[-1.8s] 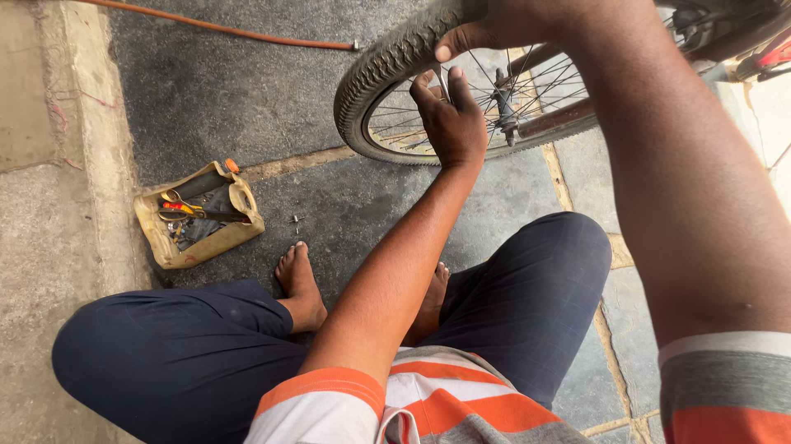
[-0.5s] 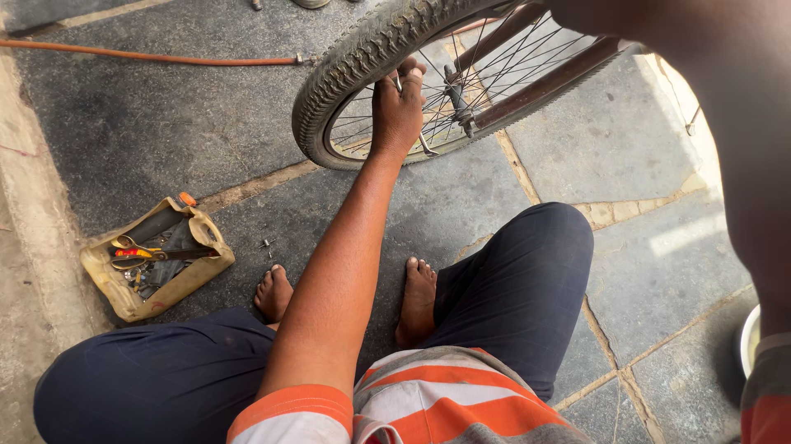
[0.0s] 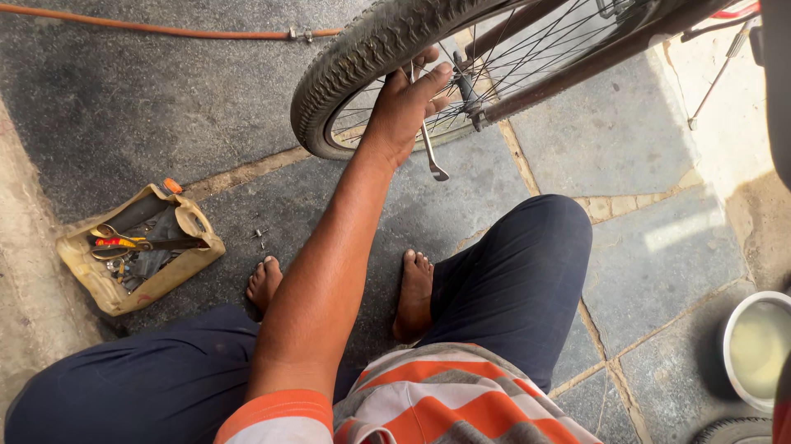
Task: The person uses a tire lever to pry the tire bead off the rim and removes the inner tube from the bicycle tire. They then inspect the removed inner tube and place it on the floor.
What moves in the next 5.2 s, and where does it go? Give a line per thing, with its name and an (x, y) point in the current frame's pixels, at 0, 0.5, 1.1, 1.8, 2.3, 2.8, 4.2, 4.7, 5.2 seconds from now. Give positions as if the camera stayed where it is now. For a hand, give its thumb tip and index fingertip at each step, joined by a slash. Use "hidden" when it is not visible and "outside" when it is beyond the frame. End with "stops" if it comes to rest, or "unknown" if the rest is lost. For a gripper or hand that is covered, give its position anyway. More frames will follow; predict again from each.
bicycle wheel with knobby tire: (445, 68) (452, 66) (462, 64) (466, 61) (484, 59) (482, 62) (467, 70) (465, 67) (462, 63)
metal tire lever with flat end: (426, 136) hidden hidden (428, 117) (424, 112) (420, 110) (376, 142) (385, 139) (392, 144)
bent metal tire lever: hidden hidden (526, 32) (507, 52) (474, 76) (603, 104) (638, 112) (455, 181) (512, 45)
left hand: (444, 72)/(434, 51) (457, 51)/(432, 72) (455, 50)/(436, 58) (450, 53)/(433, 54) (450, 57)/(433, 52) (442, 57)/(429, 46) (386, 109)/(376, 93) (390, 104)/(382, 95) (397, 107)/(390, 95)

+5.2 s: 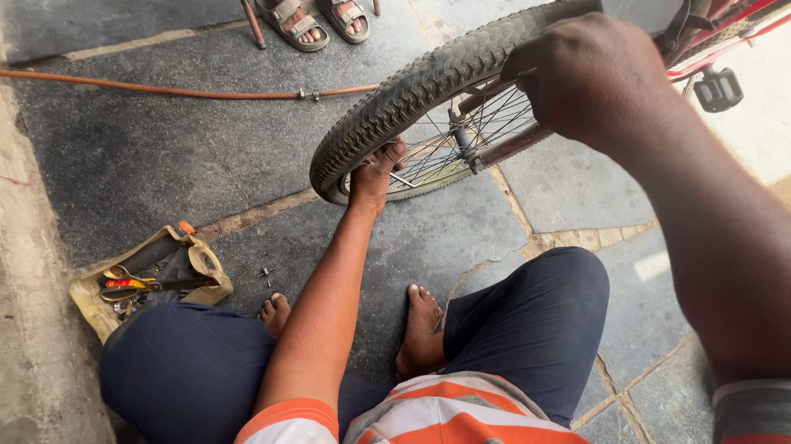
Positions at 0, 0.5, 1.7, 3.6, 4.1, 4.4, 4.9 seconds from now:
bicycle wheel with knobby tire: (455, 109) (454, 113) (458, 124) (458, 124) (462, 124) (457, 125) (455, 116)
metal tire lever with flat end: (397, 178) (394, 181) (400, 175) (399, 176) (401, 176) (400, 182) (387, 204)
bent metal tire lever: (497, 90) (478, 73) (492, 112) hidden (546, 104) (500, 118) (487, 188)
left hand: (401, 146)/(394, 137) (403, 151)/(400, 146) (405, 152)/(400, 141) (397, 157)/(392, 149) (400, 160)/(395, 153) (397, 161)/(391, 150) (394, 181)/(403, 174)
right hand: (528, 72)/(508, 71) (489, 38)/(484, 41) (516, 117)/(510, 108) unknown

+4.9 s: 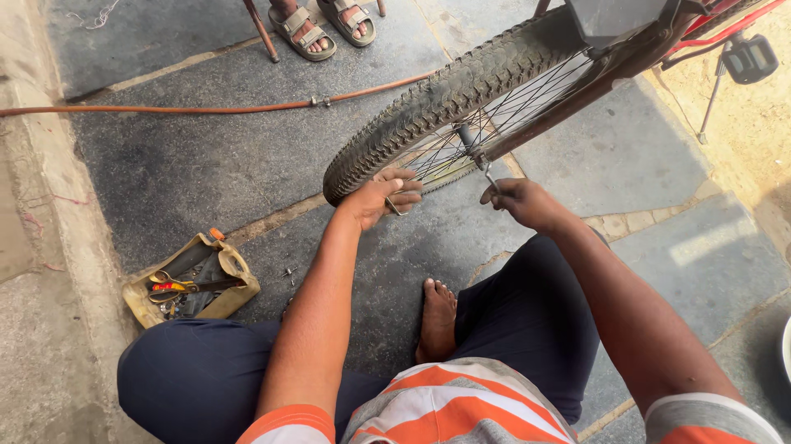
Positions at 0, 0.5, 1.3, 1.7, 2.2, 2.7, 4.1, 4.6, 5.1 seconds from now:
bicycle wheel with knobby tire: (460, 113) (458, 124) (479, 106) (473, 112) (483, 110) (469, 121) (479, 126) (476, 123) (475, 121)
metal tire lever with flat end: (391, 205) (370, 270) (362, 291) stops
bent metal tire lever: (492, 183) (508, 168) (501, 157) (503, 171) (496, 123) hidden hidden (577, 85) (588, 80)
left hand: (400, 182)/(408, 175) (379, 269)/(381, 264) (449, 144)/(428, 78) (440, 161)/(396, 99) (446, 132)/(424, 91) (445, 127)/(421, 90) (537, 78)/(512, 59) (537, 96)/(506, 38) (532, 97)/(513, 35)
right hand: (492, 200)/(486, 202) (487, 184)/(479, 178) (482, 170)/(480, 171) (490, 186)/(489, 185) (528, 116)/(520, 115) (479, 99)/(489, 99) unknown

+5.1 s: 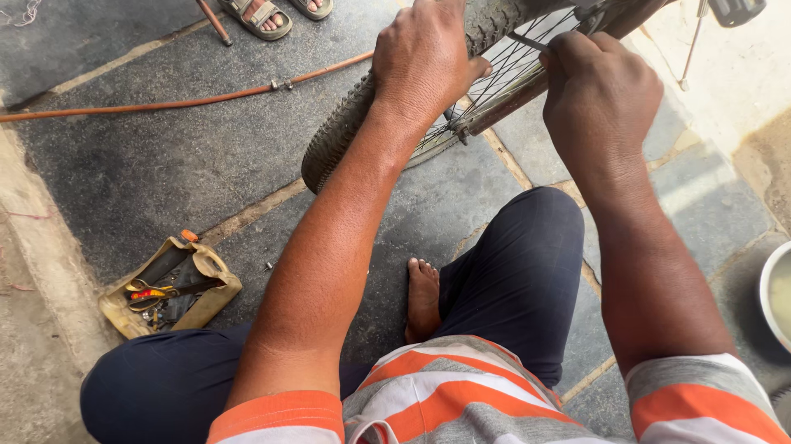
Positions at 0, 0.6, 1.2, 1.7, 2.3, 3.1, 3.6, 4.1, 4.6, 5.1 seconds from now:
bicycle wheel with knobby tire: (439, 92) (457, 86) (452, 89) (443, 101) (445, 102) (421, 102) (452, 105) (456, 103) (437, 99) (450, 109)
bent metal tire lever: (529, 42) (532, 47) (512, 69) (422, 207) (371, 264) stops
left hand: (486, 64)/outside (482, 72)/(455, 0) (508, 87)/(463, 1) (357, 65)/(359, 94) (355, 84)/(357, 119) (281, 53)/(333, 85) (352, 87)/(359, 123) (347, 94)/(344, 131) (287, 63)/(311, 90) (350, 71)/(360, 103)
right hand: (548, 57)/(555, 62) (555, 48)/(556, 55) (514, 84)/(518, 89) (431, 210)/(436, 209) (435, 121)/(421, 123) (342, 173)/(347, 147) (454, 115)/(428, 107) (359, 214)/(376, 200) (339, 169)/(345, 156) (432, 119)/(407, 121)

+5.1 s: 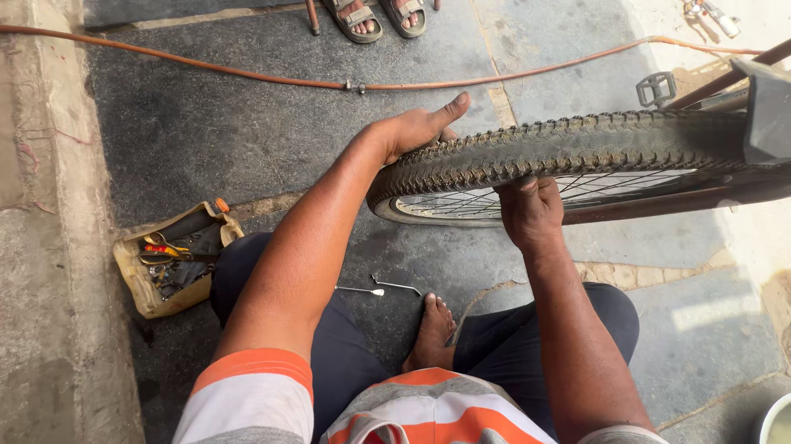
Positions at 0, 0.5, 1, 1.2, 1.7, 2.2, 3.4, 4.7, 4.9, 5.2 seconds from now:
bicycle wheel with knobby tire: (550, 170) (556, 176) (537, 172) (533, 172) (530, 163) (541, 163) (538, 179) (526, 169) (534, 169) (540, 175)
left hand: (465, 104)/(448, 130) (465, 120)/(431, 163) (462, 124)/(433, 159) (459, 122)/(432, 157) (450, 111)/(430, 151) (432, 82)/(448, 107) (478, 127)/(441, 161) (469, 114)/(453, 137) (463, 106)/(458, 120) (469, 102)/(445, 136)
right hand: (536, 178)/(503, 169) (532, 185)/(504, 191) (503, 195)/(478, 209) (444, 215)/(439, 216) (409, 230)/(404, 220) (399, 195)/(406, 193) (407, 237)/(409, 227) (412, 238)/(414, 235) (442, 239)/(445, 241) (478, 246)/(487, 258)

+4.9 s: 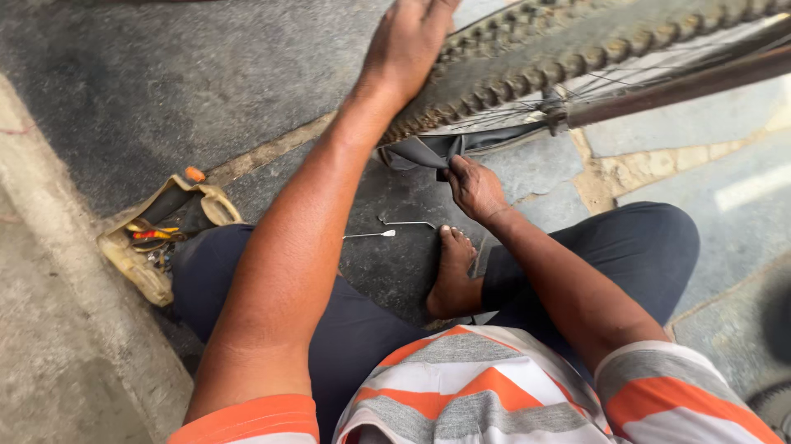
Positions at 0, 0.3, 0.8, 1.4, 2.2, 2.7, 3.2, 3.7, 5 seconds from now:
bicycle wheel with knobby tire: (556, 68) (564, 76) (559, 86) (551, 89) (555, 95) (568, 97) (590, 96) (586, 93) (631, 109)
black rubber inner tube: (445, 153) (482, 172) (455, 218) (459, 174) (466, 244) (466, 244) (465, 236) (465, 243) (510, 248)
left hand: outside/(442, 15) outside/(429, 44) outside/(434, 42) outside/(427, 49) (432, 6)/(426, 53) (393, 83)/(406, 76) (386, 195)/(356, 104) (393, 163)/(351, 103) (788, 53)/outside
right hand: (446, 174)/(450, 175) (492, 185)/(504, 197) (416, 239)/(423, 231) (426, 177)/(440, 177) (722, 95)/(704, 97) (747, 94)/(739, 95) (652, 79)/(655, 33) (700, 57)/(723, 37) (767, 61)/(721, 77)

